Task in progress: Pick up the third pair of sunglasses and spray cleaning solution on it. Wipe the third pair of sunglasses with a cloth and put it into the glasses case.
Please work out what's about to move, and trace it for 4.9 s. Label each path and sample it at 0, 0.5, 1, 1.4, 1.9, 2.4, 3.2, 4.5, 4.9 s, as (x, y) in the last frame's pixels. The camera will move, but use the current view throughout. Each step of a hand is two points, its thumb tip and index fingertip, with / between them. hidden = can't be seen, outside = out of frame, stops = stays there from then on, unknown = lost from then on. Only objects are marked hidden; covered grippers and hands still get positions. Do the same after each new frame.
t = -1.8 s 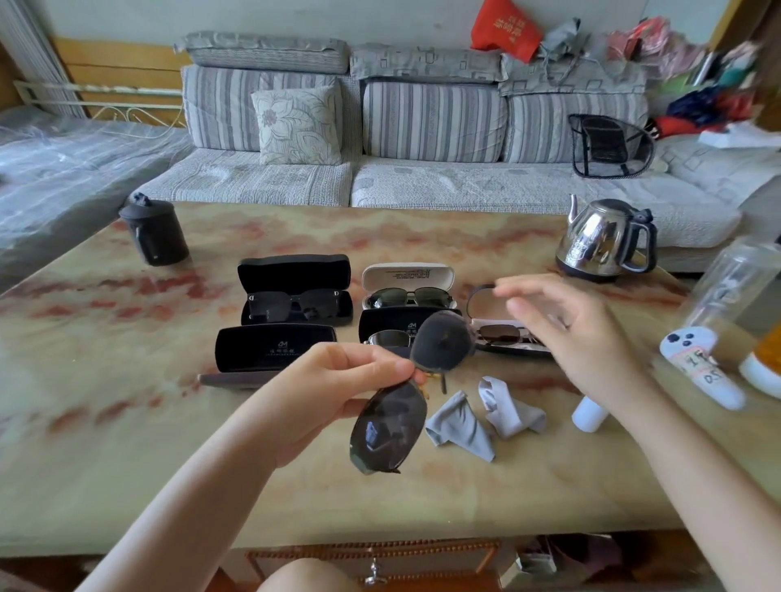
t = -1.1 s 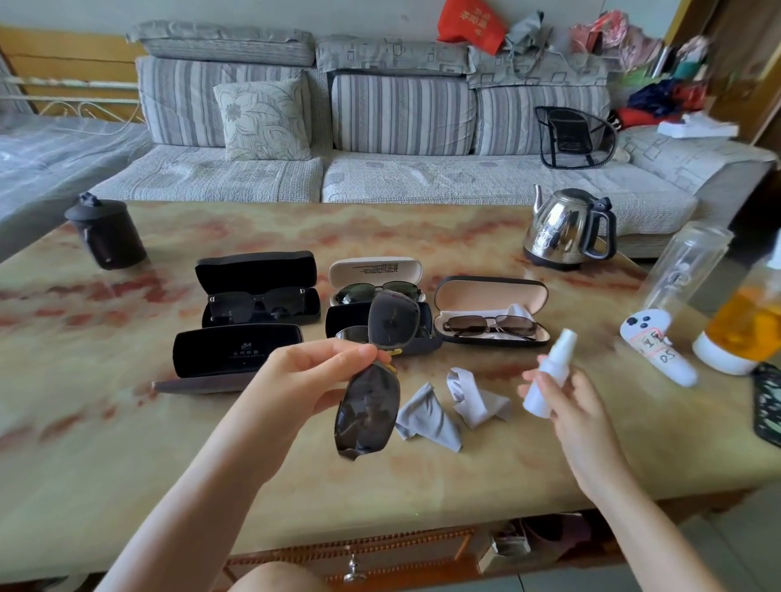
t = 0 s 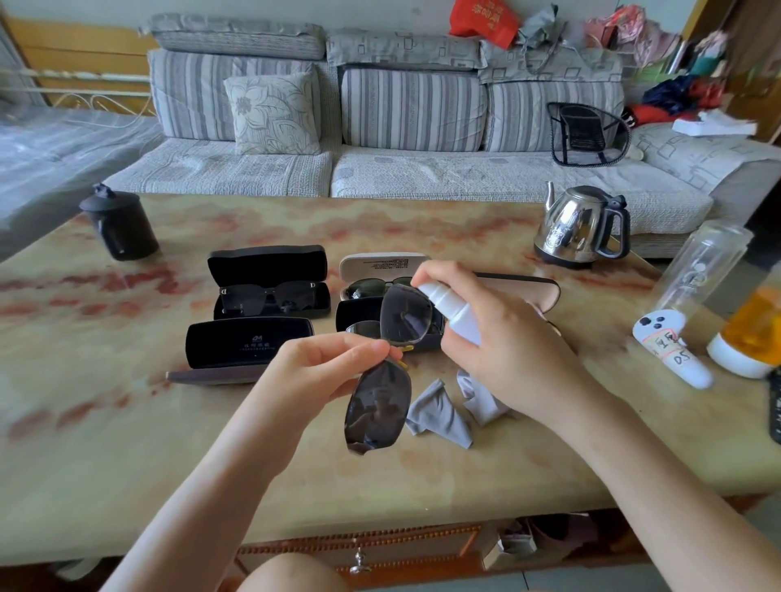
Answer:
dark sunglasses with gold bridge: (392, 364) (393, 368) (385, 359) (389, 358) (370, 351) (362, 350) (362, 352) (384, 364) (392, 363)
small white spray bottle: (460, 315) (463, 301) (467, 348) (445, 383) (544, 372) (543, 388) stops
gray cleaning cloth: (439, 414) (439, 414) (439, 414) (439, 414) (439, 414) (439, 414) (423, 394) (430, 397) (442, 403)
left hand: (387, 343)/(406, 361) (387, 348)/(407, 366) (382, 334)/(401, 352) (381, 334)/(401, 344) (366, 320)/(390, 333) (357, 320)/(381, 333) (356, 322)/(378, 336) (375, 344)/(393, 348) (383, 345)/(409, 351)
right hand: (447, 329)/(414, 280) (454, 315)/(423, 265) (446, 361)/(412, 310) (432, 395)/(390, 339) (533, 367)/(553, 311) (520, 379)/(566, 325) (437, 368)/(440, 371) (419, 353)/(386, 348) (418, 357)/(381, 355)

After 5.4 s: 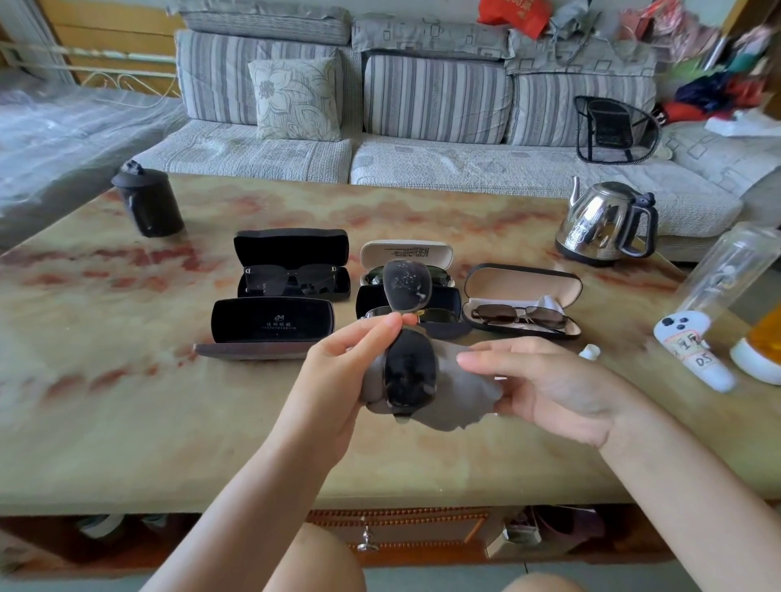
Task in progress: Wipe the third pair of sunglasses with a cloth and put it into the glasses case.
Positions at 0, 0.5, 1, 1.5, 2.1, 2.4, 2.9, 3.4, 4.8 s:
dark sunglasses with gold bridge: (410, 334) (410, 324) (412, 318) (423, 316) (438, 308) (425, 306) (420, 322) (422, 325) (411, 326)
gray cleaning cloth: (454, 391) (427, 391) (429, 388) (429, 374) (442, 363) (428, 358) (414, 375) (423, 372) (412, 374)
left hand: (397, 321)/(420, 327) (408, 329)/(424, 324) (407, 325)/(430, 323) (411, 320)/(439, 342) (422, 311)/(460, 337) (414, 325)/(437, 335) (403, 334)/(426, 334) (405, 330)/(419, 386) (393, 333)/(410, 358)
right hand: (455, 372)/(438, 374) (431, 346)/(415, 344) (425, 359)/(440, 343) (411, 336)/(399, 355) (423, 329)/(411, 341) (419, 316)/(411, 360) (403, 370)/(393, 355) (411, 352)/(403, 357) (406, 357)/(392, 353)

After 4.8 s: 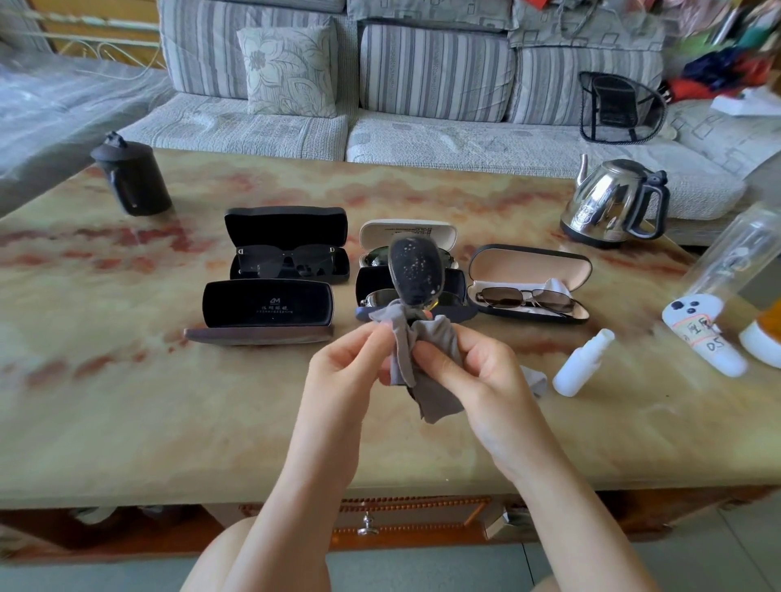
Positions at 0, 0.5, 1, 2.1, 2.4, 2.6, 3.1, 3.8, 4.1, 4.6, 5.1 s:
dark sunglasses with gold bridge: (419, 310) (404, 321) (401, 318) (414, 319) (426, 315) (417, 316) (437, 311) (426, 322) (431, 322) (385, 316) (417, 316)
gray cleaning cloth: (426, 364) (413, 371) (415, 371) (427, 371) (435, 367) (424, 373) (441, 369) (439, 379) (452, 369) (423, 379) (427, 373)
left hand: (400, 317)/(416, 344) (387, 307)/(402, 341) (410, 322)/(403, 348) (393, 317)/(416, 339) (413, 332)/(438, 333) (407, 333)/(424, 325) (428, 325)/(444, 357) (418, 323)/(441, 341) (428, 340)/(450, 340) (378, 318)/(412, 309) (407, 325)/(435, 330)
right hand: (413, 343)/(397, 339) (398, 366)/(384, 367) (394, 360)/(387, 369) (402, 356)/(398, 347) (437, 325)/(411, 356) (417, 341)/(390, 342) (431, 333)/(412, 346) (420, 361)/(408, 358) (450, 329)/(428, 365) (411, 387)/(398, 372) (405, 369)/(396, 349)

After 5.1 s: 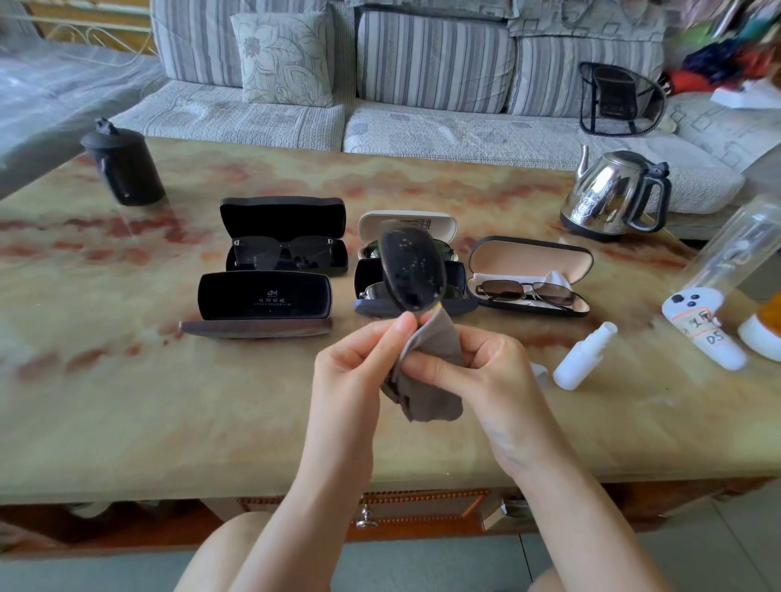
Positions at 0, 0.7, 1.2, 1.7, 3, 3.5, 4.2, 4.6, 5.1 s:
dark sunglasses with gold bridge: (420, 309) (422, 308) (394, 295) (393, 294) (387, 297) (419, 306) (386, 304) (419, 323) (461, 318)
gray cleaning cloth: (430, 366) (445, 361) (435, 360) (422, 368) (417, 380) (429, 363) (417, 382) (459, 330) (457, 332)
left hand: (409, 318)/(437, 322) (423, 324)/(440, 318) (383, 285)/(417, 282) (384, 289)/(415, 283) (375, 285)/(402, 289) (417, 307)/(435, 327) (377, 292)/(405, 303) (408, 309)/(432, 327) (446, 347)/(461, 356)
right hand: (407, 362)/(398, 342) (439, 315)/(406, 333) (428, 342)/(406, 359) (403, 373)/(394, 345) (409, 374)/(396, 375) (429, 309)/(401, 343) (398, 391)/(388, 382) (472, 321)/(429, 336) (454, 332)/(441, 323)

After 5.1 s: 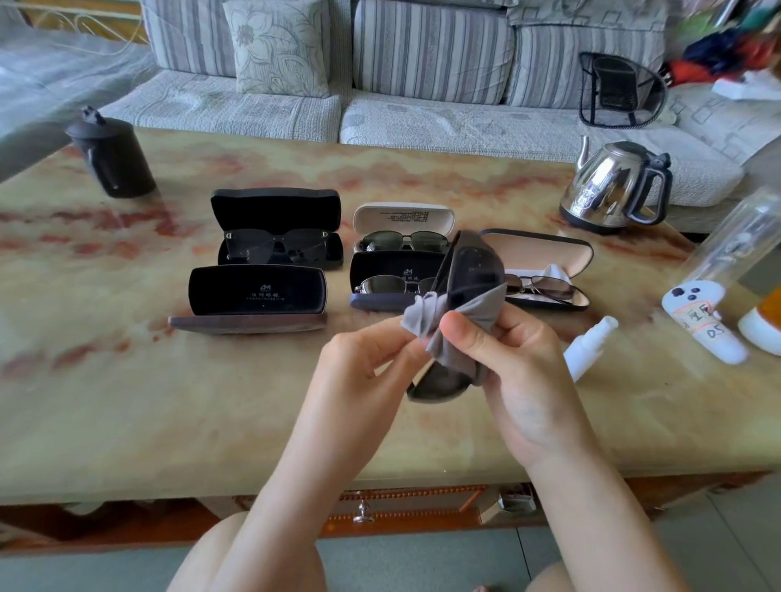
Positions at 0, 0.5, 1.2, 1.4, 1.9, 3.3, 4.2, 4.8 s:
dark sunglasses with gold bridge: (459, 312) (464, 318) (462, 343) (463, 343) (453, 334) (458, 320) (448, 339) (452, 342)
gray cleaning cloth: (454, 327) (455, 325) (453, 338) (462, 336) (443, 338) (449, 334) (458, 328) (471, 330)
left hand: (443, 343)/(458, 352) (455, 349)/(462, 330) (456, 353)/(468, 343) (448, 346)/(463, 336) (463, 348)/(453, 316) (444, 348)/(459, 346) (447, 358)/(452, 312) (451, 369)/(446, 367)
right hand: (451, 327)/(438, 318) (455, 288)/(444, 310) (460, 310)/(445, 307) (479, 298)/(456, 305) (457, 322)/(441, 317) (434, 328)/(443, 310) (436, 322)/(440, 294) (458, 292)/(444, 287)

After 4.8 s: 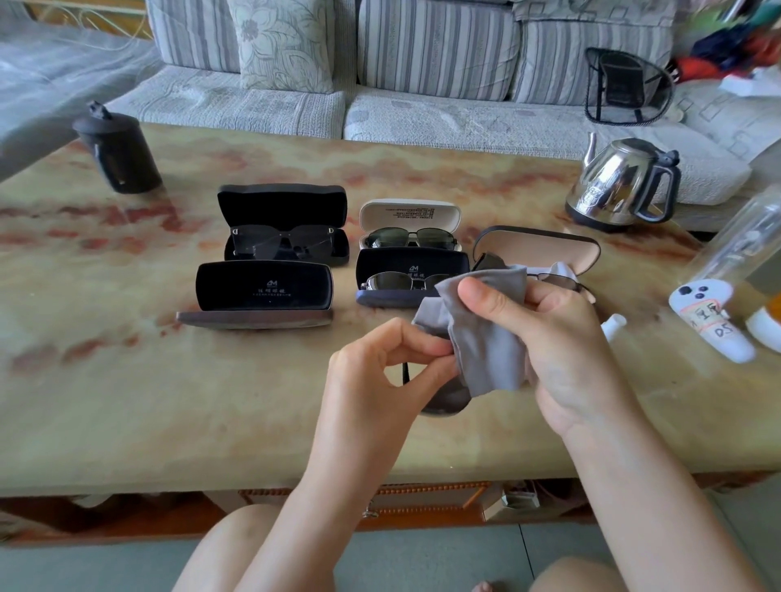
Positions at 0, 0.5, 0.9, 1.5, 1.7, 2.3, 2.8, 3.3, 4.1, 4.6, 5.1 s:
dark sunglasses with gold bridge: (461, 339) (449, 336) (459, 325) (465, 346) (461, 342) (459, 323) (469, 327) (469, 328) (466, 337) (472, 336) (467, 324)
gray cleaning cloth: (481, 327) (471, 306) (473, 346) (480, 310) (475, 303) (462, 345) (473, 346) (478, 344) (473, 346) (479, 340) (486, 337)
left hand: (460, 366)/(455, 364) (455, 356)/(443, 353) (451, 353)/(435, 331) (467, 359)/(431, 329) (466, 356)/(427, 332) (430, 353)/(410, 314) (446, 361)/(469, 340) (433, 325)/(463, 326) (420, 328)/(423, 319) (376, 318)/(392, 275) (446, 331)/(449, 331)
right hand: (469, 289)/(454, 284) (491, 269)/(468, 274) (456, 341)/(443, 326) (479, 269)/(460, 281) (504, 259)/(471, 269) (456, 335)/(440, 329) (472, 320)/(461, 315) (482, 330)/(467, 323) (479, 322)/(464, 320) (485, 320)/(471, 307) (507, 305)/(473, 315)

